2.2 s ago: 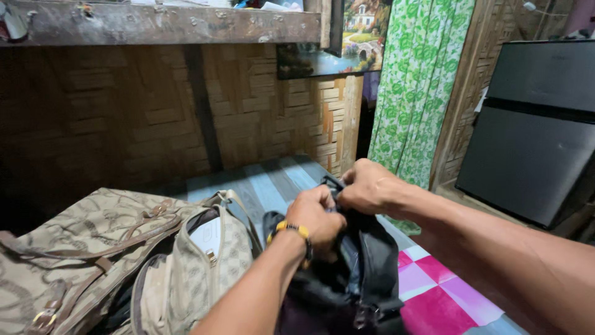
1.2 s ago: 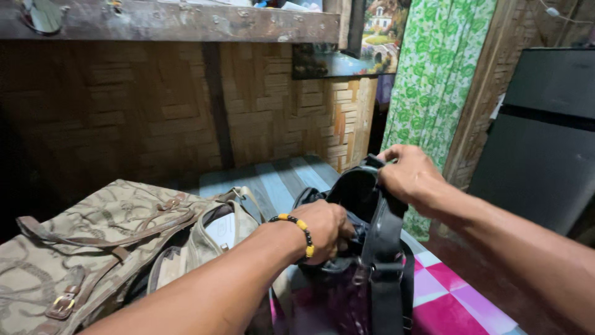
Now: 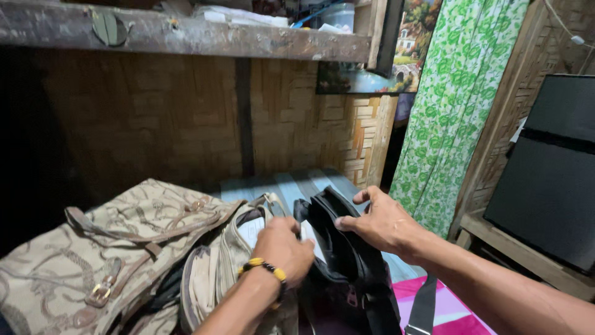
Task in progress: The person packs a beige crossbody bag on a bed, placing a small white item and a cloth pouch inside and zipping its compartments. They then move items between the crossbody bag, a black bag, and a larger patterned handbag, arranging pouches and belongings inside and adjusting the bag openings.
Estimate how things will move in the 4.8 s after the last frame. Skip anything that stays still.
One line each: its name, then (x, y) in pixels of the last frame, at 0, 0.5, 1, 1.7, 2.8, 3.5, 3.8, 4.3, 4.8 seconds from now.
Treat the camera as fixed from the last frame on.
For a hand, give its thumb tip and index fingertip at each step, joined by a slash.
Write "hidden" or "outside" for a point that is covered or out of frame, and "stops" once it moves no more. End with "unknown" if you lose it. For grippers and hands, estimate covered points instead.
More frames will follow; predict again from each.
black leather shoulder bag: (346, 259) (354, 237) stops
beige crossbody bag: (226, 265) (226, 265) (273, 288) (268, 272) (198, 268) stops
large patterned handbag: (112, 256) (112, 269) (122, 260) (112, 264) (124, 266) (125, 269) (122, 265) (121, 268) (126, 262)
round black zip pouch: (165, 293) (165, 293) (165, 293) (165, 293) (147, 271) (155, 295) (159, 290) (164, 271) (165, 280)
left hand: (312, 237)/(301, 231) (156, 299)/(141, 268) (119, 266)/(122, 258) (81, 261)/(85, 248) (70, 272)/(73, 265) (82, 281)/(84, 279) (86, 285)/(89, 276) (87, 283)/(87, 267) (99, 309)/(89, 292)
right hand: (333, 223)/(359, 201) (224, 311)/(262, 228) (312, 305)/(304, 244) (198, 320)/(178, 280) (164, 241)/(166, 236) (175, 292)/(163, 279) (182, 283)/(159, 282) (187, 240)/(155, 247) (215, 315)/(183, 289)

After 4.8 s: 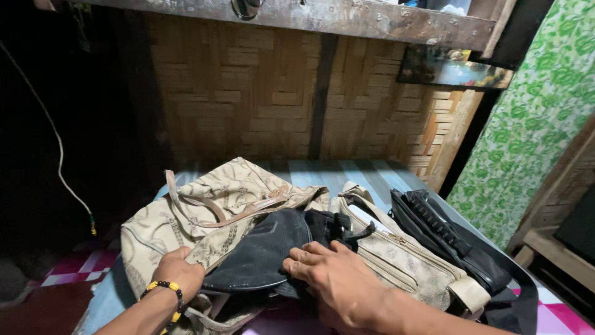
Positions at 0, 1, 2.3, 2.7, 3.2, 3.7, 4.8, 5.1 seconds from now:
black leather shoulder bag: (453, 242) (453, 242) (453, 242) (453, 242) (453, 242) (449, 237) (496, 250) (509, 264)
beige crossbody bag: (400, 261) (394, 279) (366, 282) (362, 280) (380, 282) (373, 277) (425, 254) (431, 253)
round black zip pouch: (270, 253) (291, 249) (260, 252) (292, 278) stops
left hand: (198, 266)/(188, 249) (244, 267)/(259, 251) (290, 280)/(319, 265) (342, 248)/(346, 225) (368, 220)/(359, 210) (357, 208)/(341, 203) (422, 242)/(411, 201) (408, 284)/(430, 242)
right hand: (322, 296)/(290, 265) outside (381, 293)/(366, 226) (414, 316)/(392, 245) (440, 324)/(431, 269) (453, 259)/(461, 259) (513, 254)/(514, 253) (548, 264)/(545, 264)

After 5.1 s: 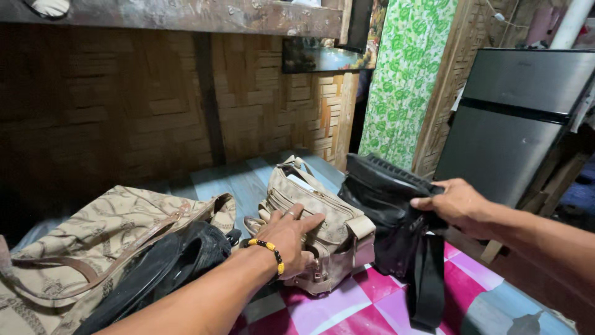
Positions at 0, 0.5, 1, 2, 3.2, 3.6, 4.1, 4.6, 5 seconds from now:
black leather shoulder bag: (390, 212) (380, 210) (368, 188) stops
beige crossbody bag: (316, 228) (296, 228) stops
round black zip pouch: (167, 270) (167, 270) (154, 297) (199, 289) (196, 263) (216, 272) (220, 269) (213, 271) (236, 252)
pink handheld fan: hidden hidden hidden outside (146, 288) (194, 235) (224, 252) (208, 264) (239, 243)
left hand: (309, 262)/(322, 215) (251, 261)/(240, 219) (200, 309)/(215, 259) (149, 276)/(133, 276) (133, 315)/(99, 321) (182, 236)/(183, 247) (202, 291)/(232, 267) (169, 256)/(165, 247) (178, 198)/(183, 225)
right hand: (415, 203)/(414, 203) (382, 220)/(395, 207) (269, 296)/(258, 241) (235, 295)/(231, 300) (260, 234)/(255, 238) (244, 244)/(250, 244) (256, 251)/(262, 243) (259, 252)/(267, 246) (307, 201)/(301, 209)

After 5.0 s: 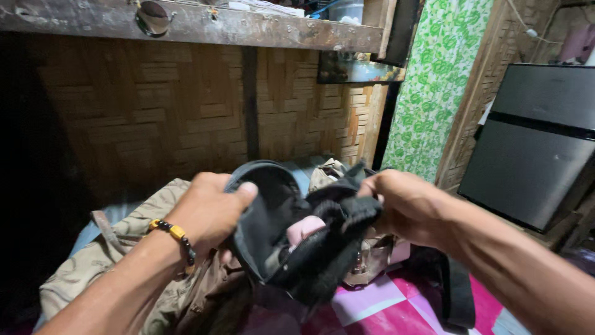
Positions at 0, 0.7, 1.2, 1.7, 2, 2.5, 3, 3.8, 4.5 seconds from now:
large patterned handbag: (130, 251) (130, 251) (130, 251) (130, 251) (130, 251) (130, 251) (130, 251) (130, 251) (217, 238)
round black zip pouch: (302, 237) (409, 292) (396, 280) (414, 277) (421, 274) (409, 263) (394, 262) (391, 257) (384, 256)
pink handheld fan: (305, 230) (399, 299) (407, 280) (407, 280) (413, 272) (403, 280) (402, 272) (409, 271) (409, 271)
left hand: (253, 188)/(255, 212) (366, 281)/(360, 277) (375, 280)/(372, 293) (387, 255)/(371, 245) (400, 287)/(388, 263) (401, 318)/(379, 287) (391, 302)/(376, 279) (298, 223)/(308, 212) (200, 269)/(181, 234)
right hand: (361, 199)/(356, 205) (437, 258)/(426, 252) (385, 241)/(374, 227) (414, 254)/(391, 216) (416, 244)/(396, 215) (415, 243)/(396, 223) (411, 240)/(391, 223) (403, 240)/(393, 223) (416, 241)/(397, 230)

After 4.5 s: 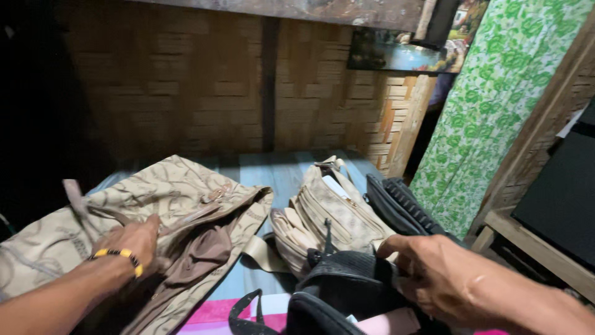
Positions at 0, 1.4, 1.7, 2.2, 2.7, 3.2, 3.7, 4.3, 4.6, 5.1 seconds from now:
large patterned handbag: (149, 242) (47, 291) (59, 287) (69, 293) (51, 284) (82, 297) (76, 299) (71, 304) (96, 297) (88, 300)
round black zip pouch: (353, 298) (309, 315) stops
left hand: (167, 261)/(157, 220) (76, 189)/(73, 185) (76, 223)/(70, 187) (118, 192)/(124, 178) (105, 135)/(121, 119) (140, 215)/(145, 192) (105, 202)/(125, 180) (125, 223)/(122, 217) (131, 210)/(127, 217) (135, 240)/(138, 204)
right hand: (403, 285)/(386, 262) (157, 224)/(157, 226) (187, 278)/(181, 276) (195, 292)/(190, 299) (191, 291)/(199, 278) (198, 239)/(210, 252) (210, 307)/(225, 310) (202, 279)/(210, 287) (239, 280)/(242, 268) (223, 244)/(215, 249)

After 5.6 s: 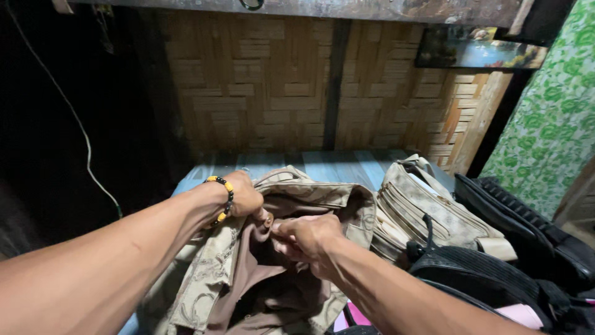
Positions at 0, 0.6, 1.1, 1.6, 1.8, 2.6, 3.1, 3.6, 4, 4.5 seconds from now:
large patterned handbag: (260, 256) (265, 260) (264, 258) (263, 261) (264, 261) (265, 273) stops
left hand: (263, 220)/(244, 209) (261, 222)/(248, 214) (265, 225)/(251, 216) (266, 232)/(253, 221) (270, 234)/(254, 224) (269, 234)/(253, 219) (272, 238)/(254, 224) (270, 239)/(249, 227) (264, 234)/(249, 224) (272, 240)/(254, 227)
right hand: (277, 227)/(276, 229) (277, 227)/(276, 228) (285, 224)/(278, 229) (279, 233)/(273, 239) (279, 236)/(274, 243) (294, 250)/(286, 249) (285, 242)/(276, 245) (290, 243)/(281, 247) (298, 244)/(290, 249) (288, 243)/(279, 248)

